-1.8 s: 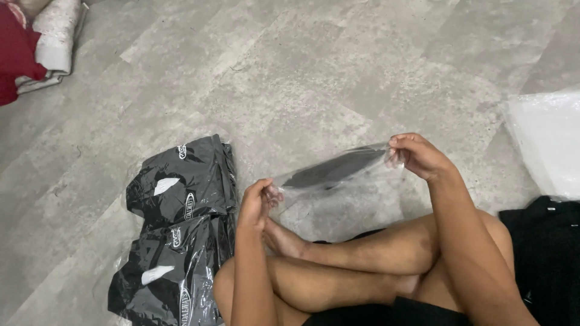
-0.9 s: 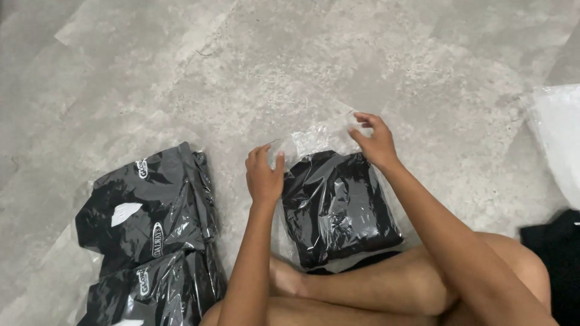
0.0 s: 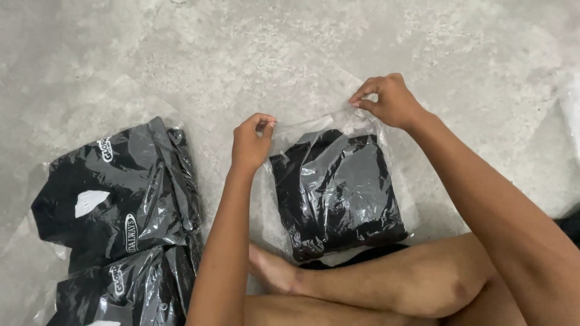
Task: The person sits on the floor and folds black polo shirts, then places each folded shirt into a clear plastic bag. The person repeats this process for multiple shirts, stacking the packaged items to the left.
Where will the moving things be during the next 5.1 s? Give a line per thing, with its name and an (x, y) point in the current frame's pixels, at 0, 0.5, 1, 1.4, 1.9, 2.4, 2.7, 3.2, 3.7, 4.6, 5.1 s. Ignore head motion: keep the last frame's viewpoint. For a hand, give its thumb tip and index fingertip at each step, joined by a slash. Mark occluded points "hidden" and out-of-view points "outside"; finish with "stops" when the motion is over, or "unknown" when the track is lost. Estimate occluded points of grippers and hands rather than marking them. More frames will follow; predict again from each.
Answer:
black shirt in clear plastic bag: (335, 188) (340, 185) (339, 191) (338, 200) (341, 209) (345, 218) (349, 224) (346, 219) (343, 211) (353, 149) (351, 169)
left hand: (271, 123)/(275, 122) (270, 110)/(275, 109) (281, 155)/(284, 154) (272, 158)/(276, 156) (280, 193)/(284, 178) (282, 186)/(284, 180) (329, 194)/(327, 165) (310, 182)/(296, 170) (289, 175)/(262, 157) (290, 182)/(298, 169) (314, 202)/(306, 207)
right hand: (351, 106)/(350, 102) (361, 94)/(358, 89) (371, 131)/(372, 137) (375, 138)/(374, 144) (381, 165)/(370, 160) (378, 163)/(371, 154) (349, 174)/(342, 151) (351, 172)/(349, 166) (361, 157)/(362, 134) (406, 151)/(397, 145) (364, 205)/(381, 199)

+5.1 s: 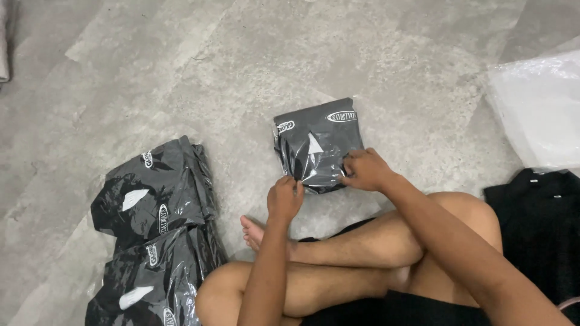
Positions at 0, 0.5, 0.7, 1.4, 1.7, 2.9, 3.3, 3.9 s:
black shirt in clear plastic bag: (320, 145) (321, 143) (331, 154) (303, 186) (311, 186) outside outside (127, 308)
left hand: (301, 182)/(297, 189) (317, 172)/(297, 152) (306, 173)/(299, 149) (289, 194)/(263, 202) (300, 189)/(296, 192) outside outside (303, 237)/(308, 230)
right hand: (338, 179)/(352, 175) (322, 176)/(321, 152) (304, 200)/(318, 167) (329, 171)/(343, 152) (339, 166)/(354, 145) (155, 274)/(142, 258) (155, 270)/(141, 249) (508, 127)/(534, 89)

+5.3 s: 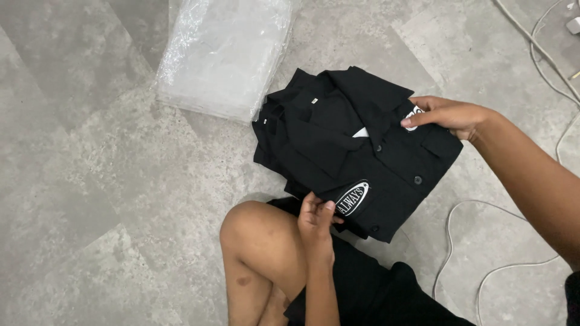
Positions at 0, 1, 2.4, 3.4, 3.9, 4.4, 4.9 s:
folded black polo shirt: (376, 154) (167, 237) (162, 279) stops
left hand: (330, 202)/(321, 188) (166, 293)/(134, 289) (167, 275)/(159, 269) (248, 130)/(242, 116) (254, 132)/(248, 124) (241, 135)/(229, 128) (239, 141)/(227, 134)
right hand: (401, 125)/(391, 120) (177, 219)/(166, 195) (196, 109)/(198, 97) (265, 104)/(254, 100) (256, 117)/(255, 115) (236, 104)/(241, 101) (205, 107)/(210, 103)

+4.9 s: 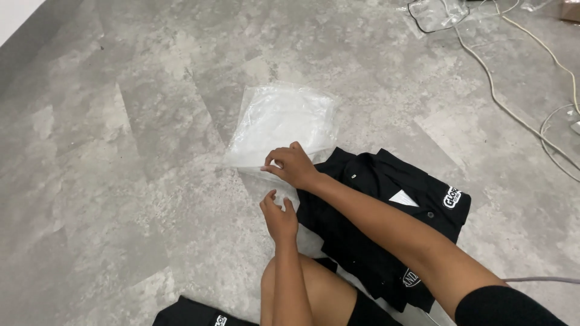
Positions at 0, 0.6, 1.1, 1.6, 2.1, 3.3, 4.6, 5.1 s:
folded black polo shirt: (195, 316) (195, 316) (195, 316) outside (209, 312) outside (219, 316) (223, 306)
clear plastic bag: (283, 136) (170, 274) outside outside outside outside outside outside
left hand: (285, 199)/(276, 193) outside outside outside outside outside outside outside
right hand: (264, 170)/(269, 168) outside (195, 325)/(184, 310) (227, 324)/(232, 303) (223, 281)/(226, 259) (199, 303)/(185, 293) (200, 307)/(185, 289) (212, 286)/(206, 280)

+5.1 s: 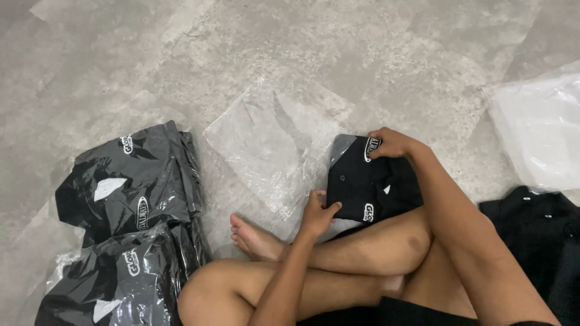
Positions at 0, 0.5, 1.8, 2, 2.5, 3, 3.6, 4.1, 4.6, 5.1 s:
folded black polo shirt: (373, 181) (378, 187) (374, 193) (378, 189) (378, 183) (386, 179) (385, 181) (369, 186) (366, 181) (350, 173)
clear plastic bag: (275, 147) (275, 147) (275, 147) (275, 147) (282, 145) (282, 143) (287, 141) (292, 146) (300, 152) (301, 149)
left hand: (340, 203)/(326, 195) (341, 200)/(344, 191) (340, 198)/(336, 189) (345, 192)/(336, 185) (304, 202)/(292, 172) (313, 198)/(303, 182) (305, 183)/(301, 186) (311, 176)/(310, 172) (335, 183)/(335, 178) (343, 188)/(343, 184)
right hand: (370, 159)/(366, 150) (381, 174)/(377, 153) (347, 223)/(356, 186) (355, 211)/(359, 177) (363, 200)/(364, 167) (369, 189)/(376, 160) (370, 193)/(375, 162) (359, 209)/(354, 174) (341, 195)/(347, 171) (334, 174)/(335, 146)

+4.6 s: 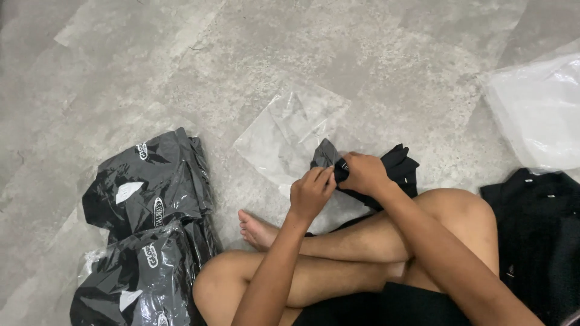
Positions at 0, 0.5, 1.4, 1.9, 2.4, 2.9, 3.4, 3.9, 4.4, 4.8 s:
folded black polo shirt: (364, 172) (348, 166) (332, 164) (319, 180) (319, 180) (319, 178) (320, 183) (315, 162) (313, 153) (315, 152)
clear plastic bag: (295, 145) (295, 143) (300, 143) (311, 137) (315, 138) (312, 136) (313, 154) (311, 148) (309, 140) (311, 141)
left hand: (332, 174)/(331, 169) (340, 178)/(340, 174) (300, 179)/(297, 190) (278, 180)/(275, 180) (279, 178)/(277, 178) (283, 182)/(279, 182) (289, 207)/(277, 207) (286, 195)/(278, 195) (284, 192)/(284, 196) (295, 182)/(281, 171)
right hand: (339, 186)/(345, 163) (332, 167)/(332, 139) (343, 176)/(366, 152) (364, 187)/(369, 186) (364, 155)/(364, 157) (352, 161)/(356, 169) (354, 191)/(362, 186) (351, 174)/(357, 175) (347, 166)/(354, 169) (365, 150)/(367, 153)

